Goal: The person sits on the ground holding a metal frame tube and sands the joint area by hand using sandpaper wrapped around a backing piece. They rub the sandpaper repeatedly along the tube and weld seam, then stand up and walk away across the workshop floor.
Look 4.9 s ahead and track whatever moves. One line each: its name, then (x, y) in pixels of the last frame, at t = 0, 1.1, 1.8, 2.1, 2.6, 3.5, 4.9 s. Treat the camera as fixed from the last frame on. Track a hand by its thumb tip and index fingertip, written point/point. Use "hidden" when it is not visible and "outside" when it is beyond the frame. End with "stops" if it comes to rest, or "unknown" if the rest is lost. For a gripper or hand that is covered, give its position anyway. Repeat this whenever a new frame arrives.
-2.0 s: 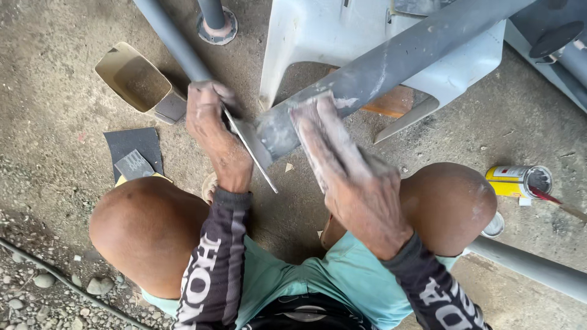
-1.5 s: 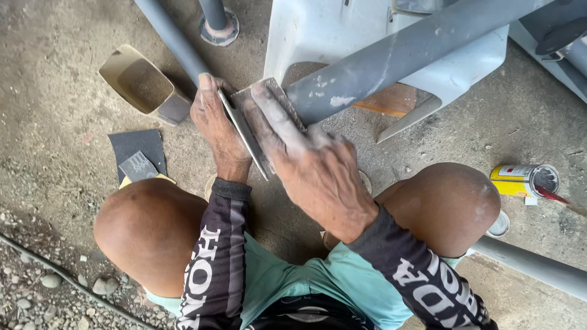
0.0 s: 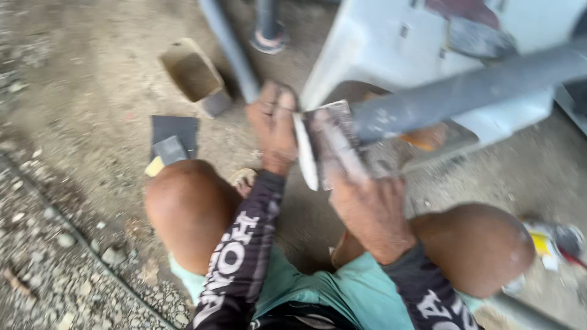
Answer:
gray metal tube with round end flanges: (472, 92) (455, 71) (477, 65) stops
maroon sandpaper wrapped on a backing piece: (333, 142) (320, 128) (323, 132) (322, 148) (318, 135) (325, 157) (323, 141)
left hand: (289, 96)/(294, 108) (273, 76)/(269, 110) (271, 81)/(275, 112) (276, 83)/(273, 115) (275, 84)/(272, 116) (273, 85)/(276, 115) (275, 82)/(277, 114)
right hand: (347, 185)/(335, 157) (326, 166)/(313, 128) (326, 170)/(321, 146) (329, 178)/(319, 152) (326, 171)/(316, 141) (325, 180)/(322, 167) (332, 179)/(321, 152)

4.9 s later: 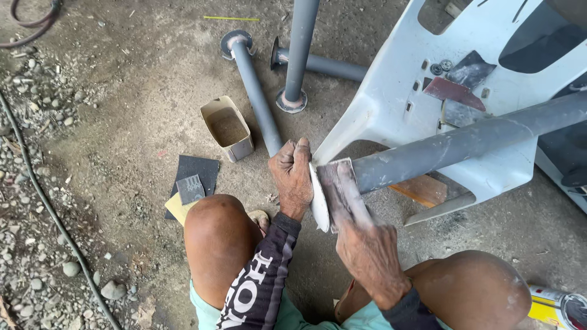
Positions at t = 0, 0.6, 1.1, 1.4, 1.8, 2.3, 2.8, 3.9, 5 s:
gray metal tube with round end flanges: (468, 142) (444, 152) (430, 157) (427, 155) (430, 156) (438, 155) (439, 161) (417, 158) (431, 153)
maroon sandpaper wrapped on a backing piece: (339, 192) (332, 190) (321, 188) (324, 190) (329, 181) (342, 212) (336, 213) (329, 224) (343, 207)
left hand: (303, 141)/(301, 166) (285, 144)/(290, 168) (283, 142)/(281, 167) (281, 144)/(289, 163) (284, 141)/(289, 166) (274, 139)/(288, 163) (280, 138)/(286, 162) (276, 141)/(291, 155) (275, 136)/(294, 159)
right hand: (346, 228)/(337, 202) (340, 213)/(328, 177) (332, 218)/(320, 188) (333, 217)/(320, 189) (339, 207)/(328, 175) (338, 234)/(335, 208) (333, 235)/(320, 209) (334, 244)/(311, 213) (346, 218)/(365, 205)

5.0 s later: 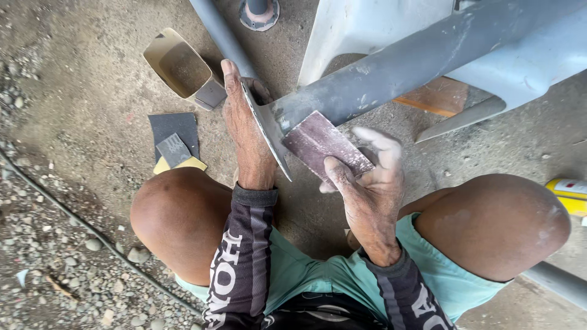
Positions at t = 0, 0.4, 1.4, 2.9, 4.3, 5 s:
gray metal tube with round end flanges: (445, 46) (449, 43) (460, 36) outside outside outside
maroon sandpaper wrapped on a backing piece: (327, 149) (321, 147) (323, 139) (305, 88) (311, 91) (306, 86)
left hand: (225, 70)/(262, 95) (226, 70)/(262, 91) (225, 67)/(258, 97) (239, 5)/(268, 42) (243, 5)/(266, 49) (245, 7)/(267, 50)
right hand: (332, 164)/(355, 142) (317, 174)/(326, 134) (321, 170)/(300, 131) (319, 121)/(303, 95) (322, 116)/(309, 87) (315, 124)/(300, 87)

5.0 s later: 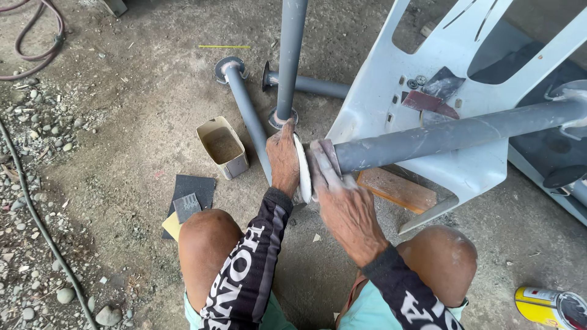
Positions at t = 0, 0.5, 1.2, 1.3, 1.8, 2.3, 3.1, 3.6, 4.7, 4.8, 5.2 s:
gray metal tube with round end flanges: (449, 135) (439, 140) (416, 151) (412, 150) (413, 152) (415, 151) (415, 153) (431, 154) stops
maroon sandpaper wrapped on a backing piece: (324, 167) (335, 168) (307, 172) (310, 183) (314, 190) (316, 172) (317, 178) (319, 189) (314, 167) (319, 176) (320, 179)
left hand: (289, 117)/(296, 144) (285, 118)/(293, 142) (289, 138)/(278, 117) (289, 137)/(277, 117) (291, 134)/(282, 120) (295, 133)/(286, 129) (285, 132)/(284, 135) (285, 126)/(284, 117) (310, 132)/(293, 112) (307, 133)/(296, 116) (309, 137)/(294, 114)
right hand: (326, 193)/(319, 167) (336, 195)/(325, 165) (327, 203)/(305, 178) (323, 204)/(303, 177) (318, 205)/(303, 179) (320, 197)/(315, 166) (324, 203)/(310, 175) (317, 205)/(308, 175) (322, 193)/(312, 168) (324, 203)/(312, 174) (324, 205)/(315, 176)

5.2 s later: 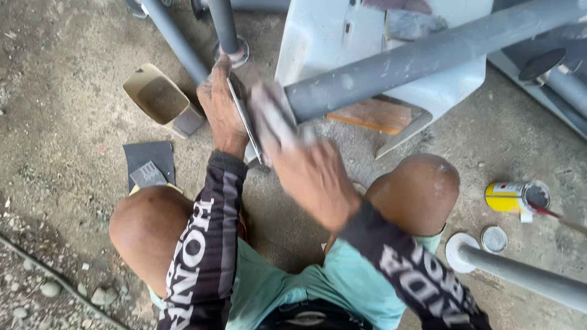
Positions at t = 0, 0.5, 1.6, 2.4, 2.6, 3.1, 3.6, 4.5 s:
gray metal tube with round end flanges: (405, 62) (405, 60) (377, 54) (377, 55) (387, 54) (384, 51) (379, 56) (396, 45)
maroon sandpaper wrapped on a backing piece: (272, 119) (329, 98) (258, 129) (255, 120) (255, 129) (267, 127) (262, 133) (270, 94)
left hand: (251, 68)/(226, 39) (201, 39)/(216, 60) (211, 64)/(215, 65) (227, 74)/(209, 61) (223, 70)/(215, 70) (205, 61)/(211, 66) (221, 69)/(210, 68) (217, 62)/(213, 77)
right hand: (284, 149)/(266, 117) (336, 125)/(323, 71) (268, 145)/(244, 118) (267, 141)/(247, 112) (271, 146)/(247, 116) (273, 145)/(255, 116) (271, 161)/(255, 138) (293, 121)/(266, 84)

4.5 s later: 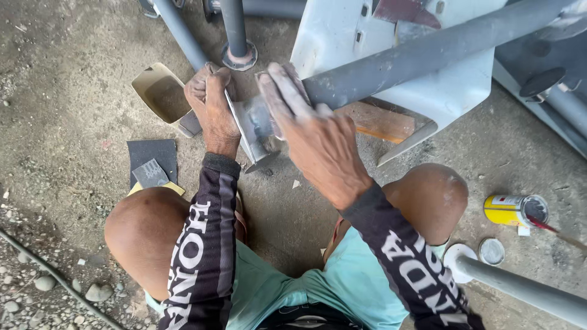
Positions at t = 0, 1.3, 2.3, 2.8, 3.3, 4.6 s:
gray metal tube with round end flanges: (408, 59) (404, 69) (398, 73) (411, 72) (406, 74) (413, 76)
maroon sandpaper wrapped on a backing piece: (283, 99) (270, 111) (270, 134) (280, 102) (273, 121) (275, 146)
left hand: (234, 67)/(227, 80) (235, 77)/(220, 73) (221, 72)/(225, 93) (228, 81)/(229, 91) (255, 80)/(228, 52) (251, 90)/(234, 78)
right hand: (303, 127)/(279, 89) (284, 144)/(261, 113) (274, 149)/(258, 119) (301, 130)/(279, 98) (287, 151)/(266, 117) (288, 168)/(265, 139)

